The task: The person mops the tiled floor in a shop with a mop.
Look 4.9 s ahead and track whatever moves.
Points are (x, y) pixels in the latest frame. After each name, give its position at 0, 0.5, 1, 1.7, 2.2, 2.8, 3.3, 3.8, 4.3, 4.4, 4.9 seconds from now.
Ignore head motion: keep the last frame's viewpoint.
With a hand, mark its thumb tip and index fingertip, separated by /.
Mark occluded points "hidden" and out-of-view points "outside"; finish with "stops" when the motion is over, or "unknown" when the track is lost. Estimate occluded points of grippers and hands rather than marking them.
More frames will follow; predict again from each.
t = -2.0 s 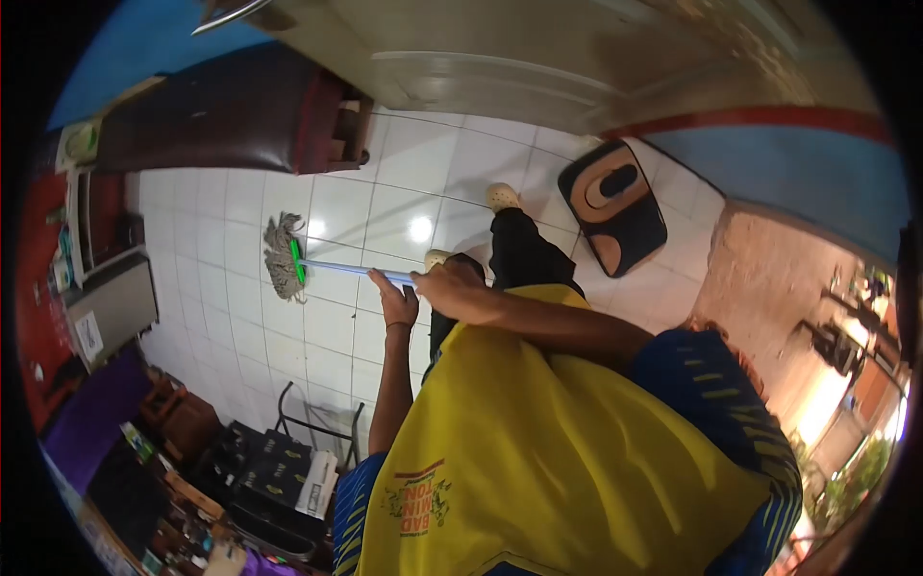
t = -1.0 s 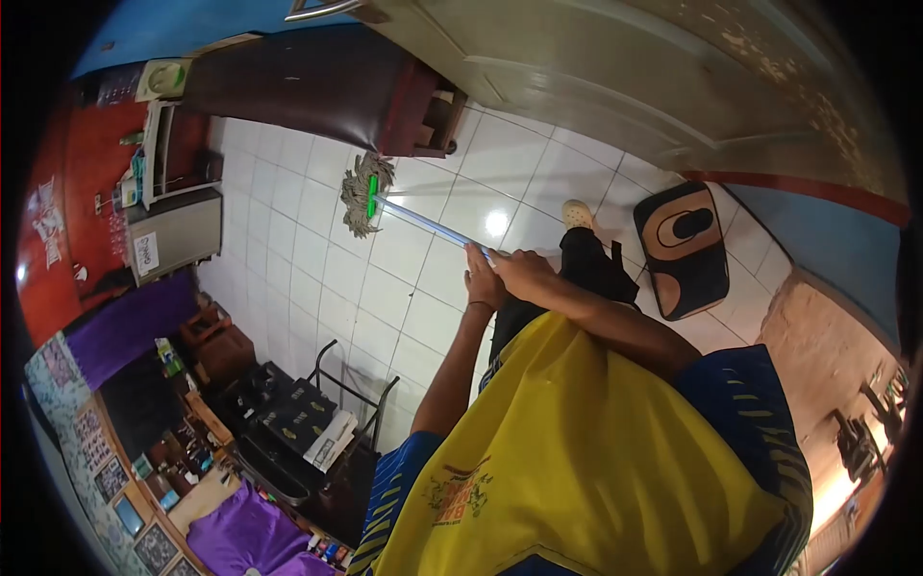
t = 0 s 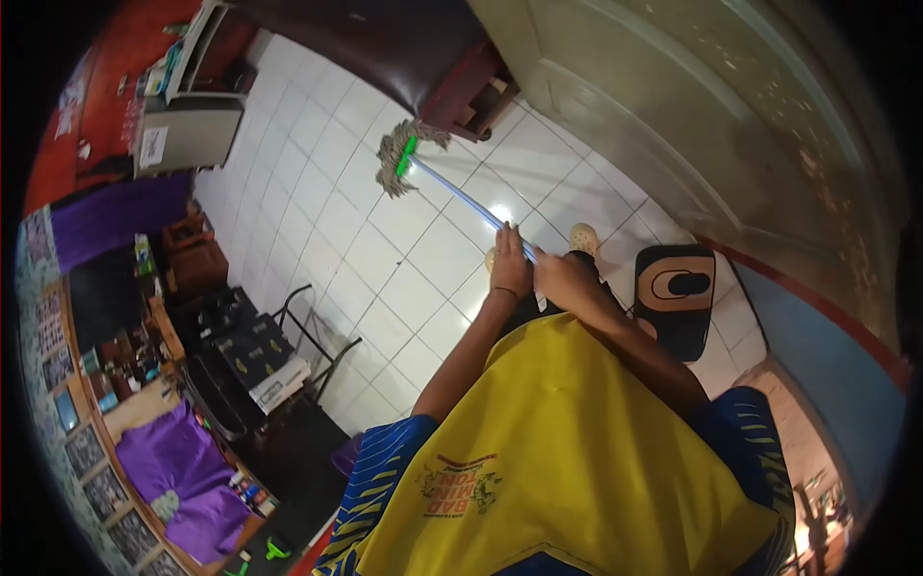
string mop with blue handle: (450, 187) (441, 193) (415, 189) (357, 165) (446, 228) (314, 185) (353, 199) (382, 235) (299, 252) (298, 252) (371, 245)
left hand: (532, 258)/(518, 226) (547, 268)/(550, 238) (525, 254)/(524, 240) (464, 229)/(468, 195) (569, 298)/(572, 284) (394, 221)/(388, 194) (469, 218)/(466, 189) (472, 224)/(471, 212) (374, 243)/(358, 225) (369, 248)/(352, 229) (454, 240)/(454, 230)
right hand: (540, 266)/(538, 252) (581, 288)/(574, 272) (542, 315)/(549, 299) (464, 228)/(465, 212) (610, 390)/(627, 369) (387, 201)/(390, 192) (471, 229)/(469, 211) (448, 284)/(460, 253) (349, 251)/(349, 236) (345, 251)/(346, 237) (481, 274)/(484, 243)

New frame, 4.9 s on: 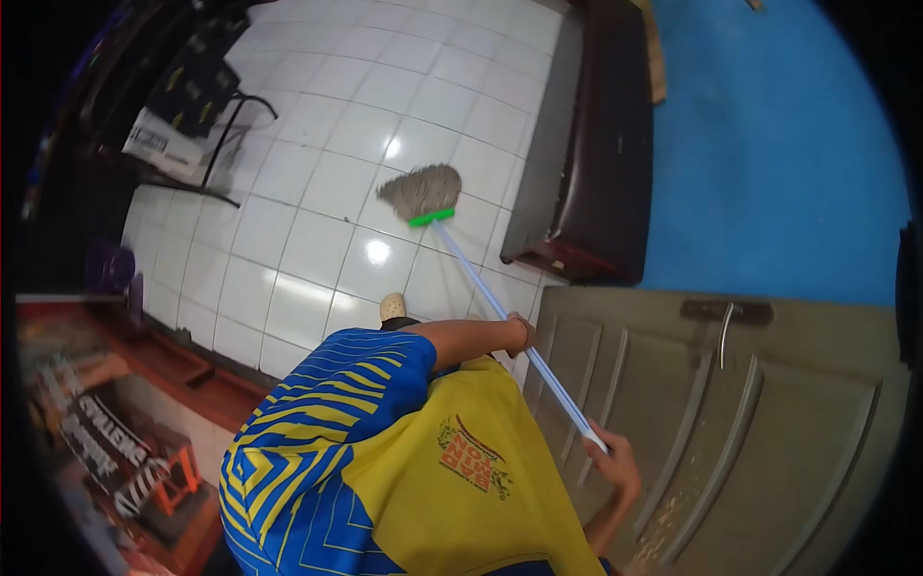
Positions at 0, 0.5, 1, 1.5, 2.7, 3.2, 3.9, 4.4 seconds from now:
string mop with blue handle: (475, 278) (462, 293) (418, 173) (457, 247) (432, 190) (479, 321) (374, 185) (423, 247)
left hand: (512, 355)/(513, 346) (494, 374)/(499, 370) (450, 266)/(448, 235) (510, 367)/(512, 345) (462, 292)/(480, 273) (537, 416)/(548, 408) (445, 266)/(442, 239) (487, 320)/(489, 316)
right hand: (588, 444)/(590, 425) (560, 474)/(566, 464) (455, 278)/(461, 268) (581, 445)/(565, 444) (483, 320)/(489, 313) (644, 492)/(632, 492) (476, 282)/(481, 294) (568, 396)/(572, 409)

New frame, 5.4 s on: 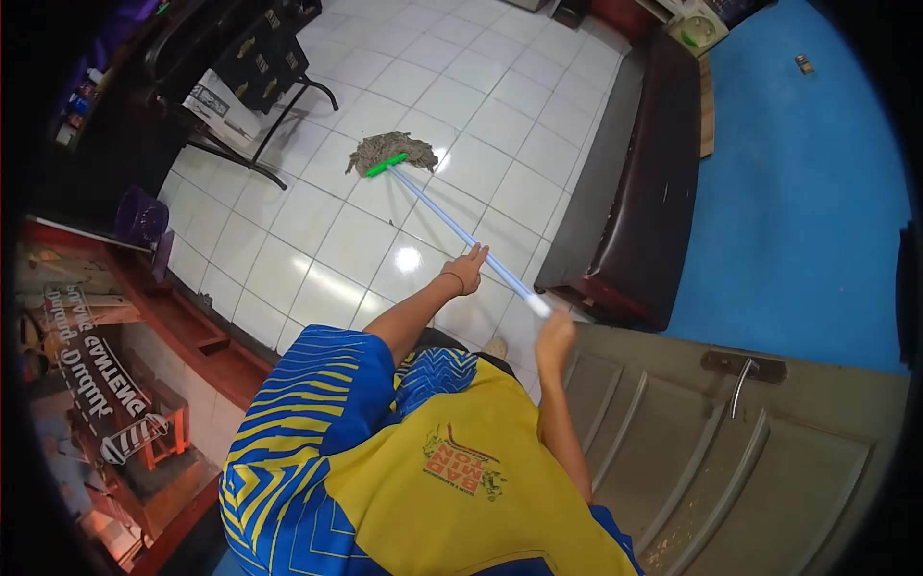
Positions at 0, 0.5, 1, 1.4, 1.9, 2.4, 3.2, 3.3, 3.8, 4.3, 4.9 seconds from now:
string mop with blue handle: (436, 210) (454, 258) (493, 335) (415, 238) (377, 284) (510, 458) (431, 428) (426, 421) (482, 492) (463, 469) (338, 411)
left hand: (475, 278)/(483, 248) (494, 322)/(495, 312) (530, 412)/(535, 408) (464, 290)/(468, 281) (431, 355)/(433, 329) (555, 504)/(559, 496) (464, 444)/(467, 436) (453, 438)/(454, 425) (502, 529)/(506, 523) (504, 507)/(507, 501) (399, 443)/(402, 433)
right hand: (555, 314)/(549, 318) (584, 407)/(578, 421) (647, 530)/(636, 520) (570, 373)/(558, 376) (464, 392)/(466, 403) (628, 561)/(622, 561) (542, 532)/(537, 527) (523, 517)/(520, 517) outside (545, 573)/(549, 563) (430, 524)/(433, 508)

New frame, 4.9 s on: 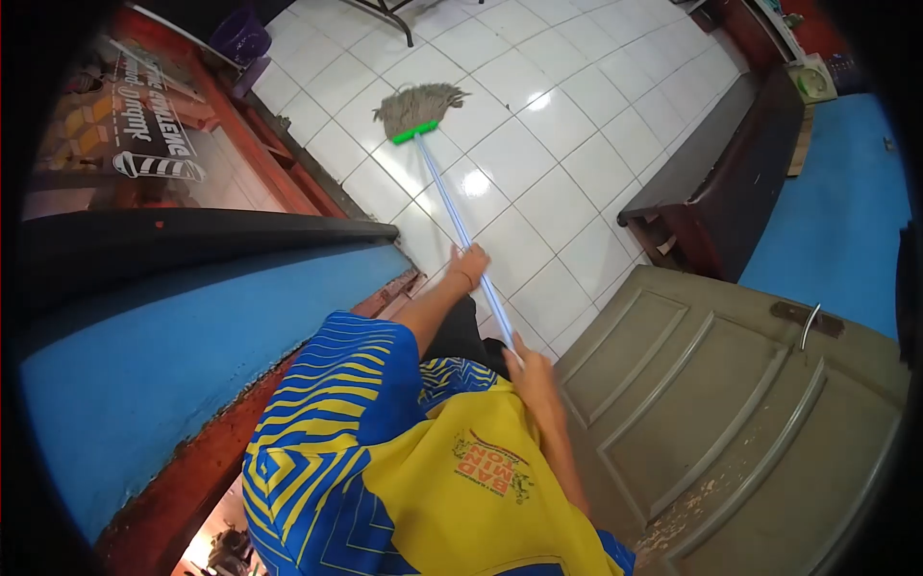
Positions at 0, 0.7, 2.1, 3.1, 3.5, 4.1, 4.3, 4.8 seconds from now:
string mop with blue handle: (444, 196) (498, 297) (516, 318) (516, 327) (452, 239) (531, 324) (527, 298) (475, 192)
left hand: (479, 275)/(485, 266) (552, 383)/(555, 379) (564, 391)/(570, 389) (545, 395)/(545, 392) (469, 292)/(471, 283) (546, 401)/(550, 396) (540, 370)/(547, 364) (489, 259)/(495, 233)
right hand: (512, 355)/(520, 338) (622, 458)/(631, 450) (639, 467)/(643, 461) (623, 475)/(624, 473) (524, 384)/(521, 382) (603, 505)/(612, 493) (603, 472)/(609, 460) (529, 325)/(538, 308)

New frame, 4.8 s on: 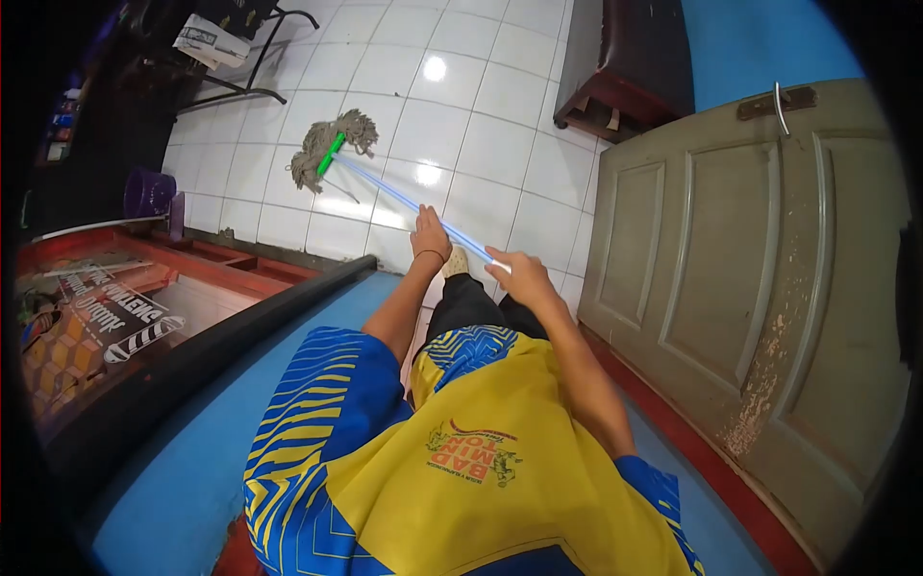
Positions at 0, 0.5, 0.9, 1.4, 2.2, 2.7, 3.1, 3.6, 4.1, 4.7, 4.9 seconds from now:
string mop with blue handle: (384, 187) (507, 254) (495, 220) (364, 144) (533, 272) (473, 178) (397, 103) (462, 181) (485, 215) (439, 81) (449, 111)
left hand: (442, 233)/(432, 208) (564, 326)/(555, 301) (565, 288)/(564, 270) (472, 203)/(458, 173) (592, 354)/(600, 353) (547, 242)/(560, 228) (470, 183)/(477, 150) (540, 284)/(551, 269) (539, 297)/(540, 291) (480, 247)/(473, 229) (514, 261)/(495, 227)
right hand: (497, 269)/(497, 249) (644, 404)/(647, 383) (653, 352)/(661, 338) (472, 193)/(475, 186) (649, 421)/(651, 404) (623, 283)/(622, 271) (483, 165)/(490, 165) (587, 328)/(586, 314) (586, 395)/(592, 369) (487, 171)/(494, 155) (512, 226)/(518, 207)

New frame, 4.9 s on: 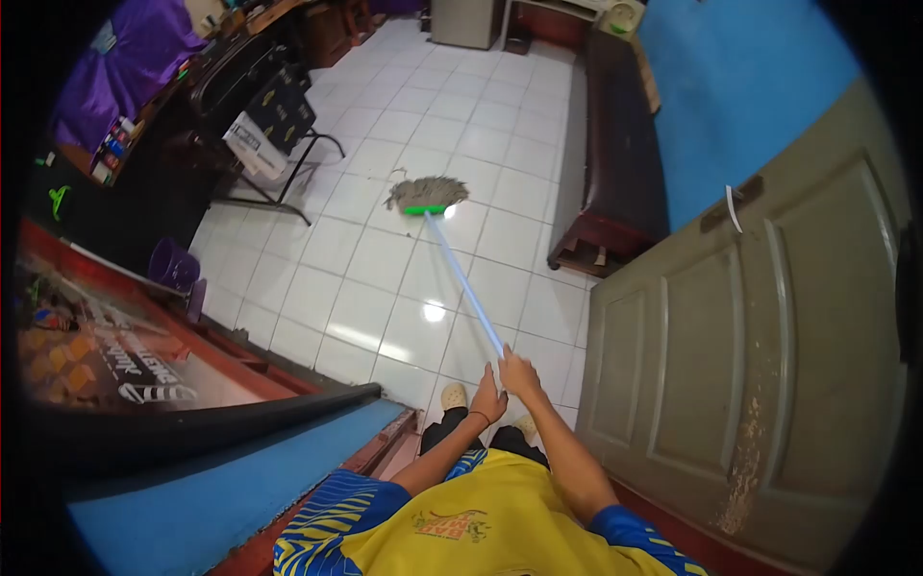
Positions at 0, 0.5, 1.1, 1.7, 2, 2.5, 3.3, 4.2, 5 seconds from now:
string mop with blue handle: (451, 262) (528, 378) (500, 283) (524, 302) (566, 373) (584, 371) (623, 378) (624, 397) (585, 340)
left hand: (503, 392)/(487, 363) (547, 422)/(543, 413) (521, 342)/(511, 314) (532, 397)/(531, 371) (573, 447)/(584, 435) (564, 422)/(578, 410) (560, 428)/(580, 415) (582, 431)/(592, 416) (564, 453)/(582, 426)
right hand: (502, 362)/(507, 346) (595, 516)/(608, 484) (527, 376)/(532, 368) (564, 414)/(568, 398) (620, 505)/(624, 489) (612, 482)/(617, 463) (622, 469)/(628, 454) (632, 492)/(637, 477) (578, 442)/(583, 430)

